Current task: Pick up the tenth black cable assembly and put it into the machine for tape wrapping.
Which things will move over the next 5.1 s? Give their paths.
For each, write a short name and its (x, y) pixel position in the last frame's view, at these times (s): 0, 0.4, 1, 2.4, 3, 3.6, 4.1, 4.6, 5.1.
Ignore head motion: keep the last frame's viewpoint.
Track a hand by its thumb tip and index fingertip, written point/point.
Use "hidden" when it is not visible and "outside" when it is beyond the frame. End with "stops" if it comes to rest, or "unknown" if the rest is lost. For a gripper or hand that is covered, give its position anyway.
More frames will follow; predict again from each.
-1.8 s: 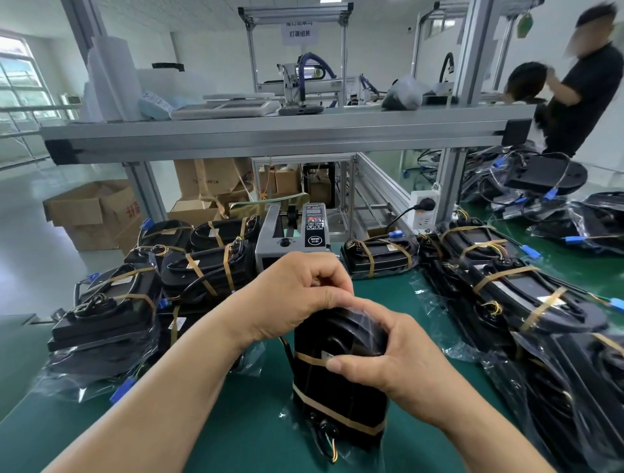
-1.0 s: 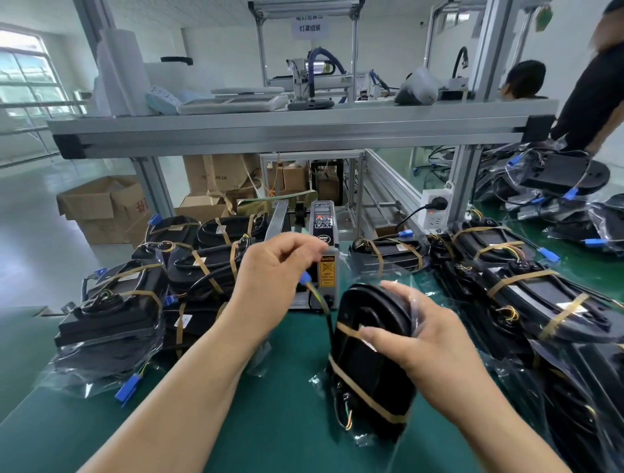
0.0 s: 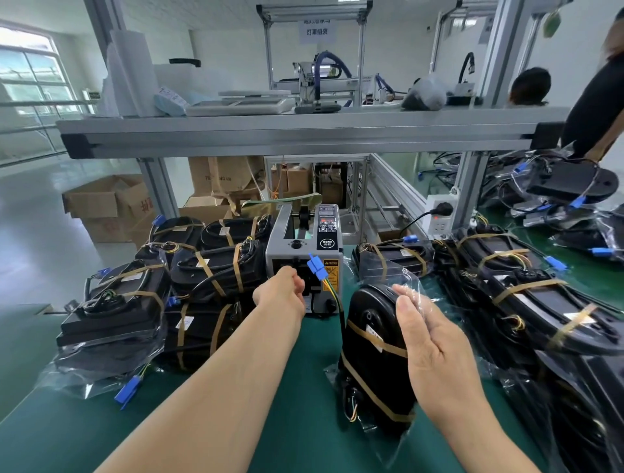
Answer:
black cable assembly with blue connector in clear plastic: (379, 357) (371, 358) (368, 365) (371, 365) (374, 365) (361, 365) (361, 375) (357, 347) (369, 342)
left hand: (297, 272)/(294, 271) (353, 279)/(349, 295) (369, 296)/(362, 308) (367, 289)/(357, 273) (355, 282)/(357, 272) (340, 338)/(346, 309) (355, 364)/(362, 321) (326, 318)/(321, 294) (289, 279)/(295, 284)
right hand: (411, 301)/(388, 283) (416, 307)/(368, 296) (403, 308)/(362, 303) (411, 306)/(369, 296) (349, 322)/(369, 296) (392, 345)/(373, 307) (373, 387)/(358, 338) (379, 364)/(377, 327) (382, 357)/(398, 331)

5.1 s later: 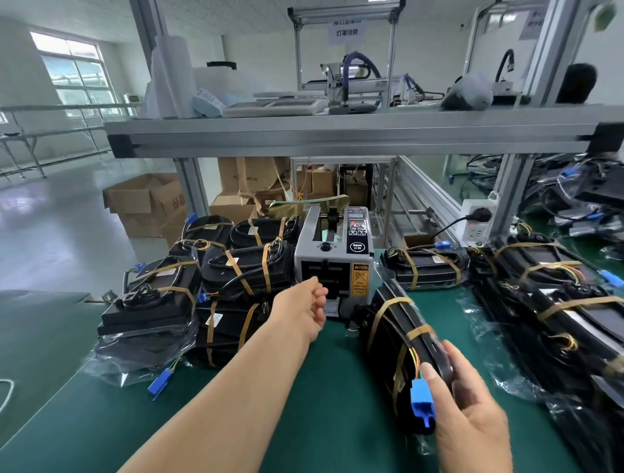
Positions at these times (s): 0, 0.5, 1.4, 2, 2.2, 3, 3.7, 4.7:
black cable assembly with blue connector in clear plastic: (402, 353) (395, 350) (403, 368) (406, 369) (409, 370) (412, 371) (405, 367) (414, 386)
left hand: (317, 282)/(323, 287) (325, 276)/(321, 277) (405, 340)/(403, 355) (411, 340)/(407, 354) (412, 339)/(405, 352) (426, 346)/(399, 343) (402, 342)/(393, 337) (317, 279)/(321, 285)
right hand: (416, 369)/(434, 343) (403, 374)/(421, 342) (443, 360)/(416, 336) (444, 360)/(415, 335) (443, 359)/(415, 334) (445, 360)/(418, 335) (446, 359)/(414, 337) (376, 328)/(376, 304)

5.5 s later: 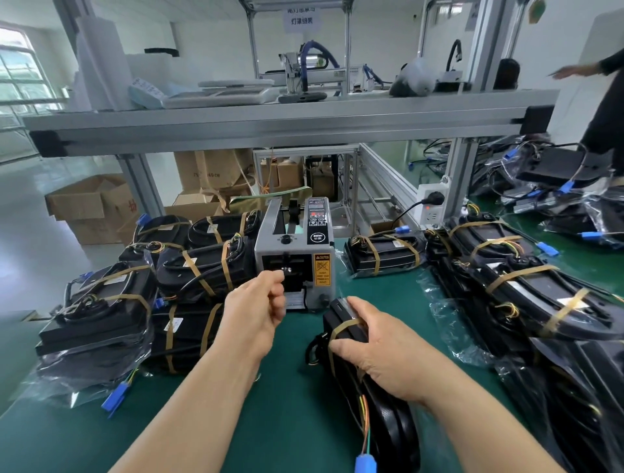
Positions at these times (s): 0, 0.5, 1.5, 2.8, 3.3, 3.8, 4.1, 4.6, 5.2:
black cable assembly with blue connector in clear plastic: (369, 385) (370, 390) (369, 388) (364, 342) (374, 344) (387, 344) (387, 344) (383, 355) (381, 355)
left hand: (285, 274)/(280, 278) (338, 301)/(331, 311) (336, 290)/(334, 302) (328, 263)/(349, 265) (315, 242)/(340, 248) (289, 270)/(287, 274) (288, 269)/(280, 271) (372, 306)/(362, 317) (361, 298)/(357, 311)
right hand: (327, 338)/(337, 295) (325, 343)/(337, 328) (326, 342)/(336, 328) (354, 326)/(343, 267) (379, 293)/(362, 282) (434, 289)/(388, 288) (431, 285)/(390, 273) (431, 287)/(362, 292) (398, 294)/(370, 285)

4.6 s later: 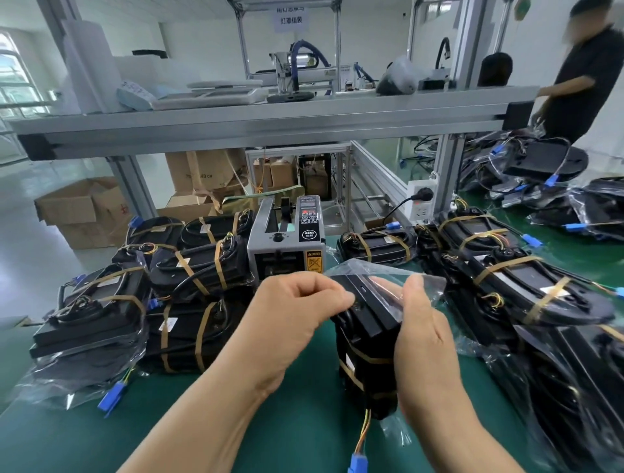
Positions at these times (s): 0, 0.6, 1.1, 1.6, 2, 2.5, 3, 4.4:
black cable assembly with blue connector in clear plastic: (371, 343) (369, 344) (370, 350) (369, 352) (368, 353) (370, 355) (373, 353) (335, 376)
left hand: (359, 297)/(350, 308) (349, 291)/(346, 303) (360, 294)/(359, 304) (361, 297)/(359, 303) (366, 305)/(343, 294) (365, 296)/(345, 295) (358, 299)/(335, 291) (350, 390)/(338, 324)
right hand: (415, 277)/(351, 285) (384, 285)/(357, 277) (395, 268)/(363, 283) (394, 272)/(361, 287) (389, 280)/(356, 298) (399, 280)/(363, 298) (413, 278)/(378, 291) (395, 328)/(395, 338)

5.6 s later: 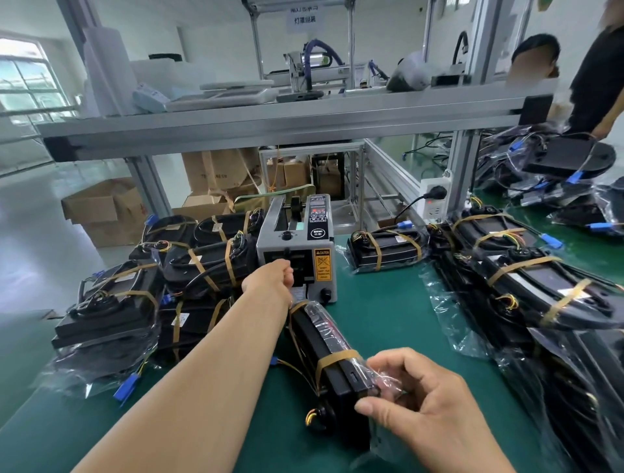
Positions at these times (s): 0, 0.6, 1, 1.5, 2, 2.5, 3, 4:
black cable assembly with blue connector in clear plastic: (331, 371) (336, 390) (338, 392) (336, 391) (338, 388) (335, 386) (333, 380) (331, 377)
left hand: (289, 261)/(285, 263) (346, 369)/(338, 375) (347, 371)/(338, 381) (343, 370)/(331, 384) (341, 350)/(326, 357) (358, 378)/(324, 359) (348, 387)/(333, 356) (342, 389)/(327, 364)
right hand: (350, 416)/(360, 377) (350, 426)/(369, 395) (347, 424)/(366, 393) (346, 429)/(366, 397) (347, 425)/(371, 399) (348, 427)/(368, 399) (350, 425)/(374, 401) (301, 292)/(313, 299)

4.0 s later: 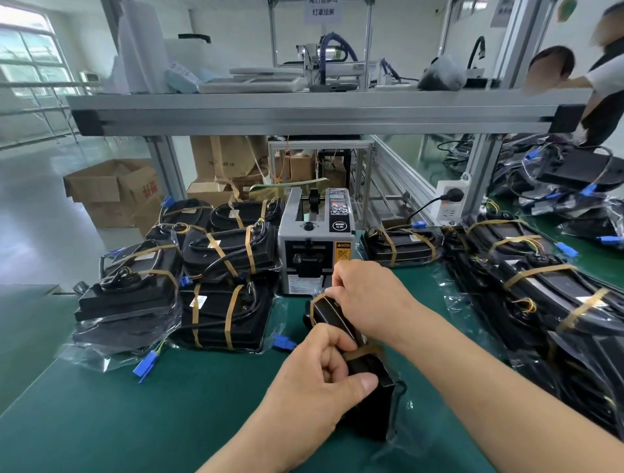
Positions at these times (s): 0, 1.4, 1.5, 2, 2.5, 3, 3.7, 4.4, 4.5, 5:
black cable assembly with blue connector in clear plastic: (357, 366) (356, 360) (354, 361) (352, 361) (349, 362) (345, 359) (353, 361) (391, 360) (389, 362) (299, 319)
left hand: (371, 377)/(356, 352) (328, 256)/(328, 263) (338, 276)/(336, 284) (343, 293)/(338, 301) (338, 296)/(333, 303) (335, 280)/(331, 284) (340, 303)/(334, 286) (334, 326)/(314, 312) (330, 336)/(306, 322) (251, 309)/(252, 319)
right hand: (325, 282)/(337, 289) (347, 284)/(360, 297) (344, 285)/(356, 298) (340, 284)/(350, 298) (335, 285)/(345, 296) (334, 284)/(346, 297) (342, 287)/(352, 297) (387, 295)/(381, 306) (380, 297)/(374, 316) (292, 256)/(279, 276)

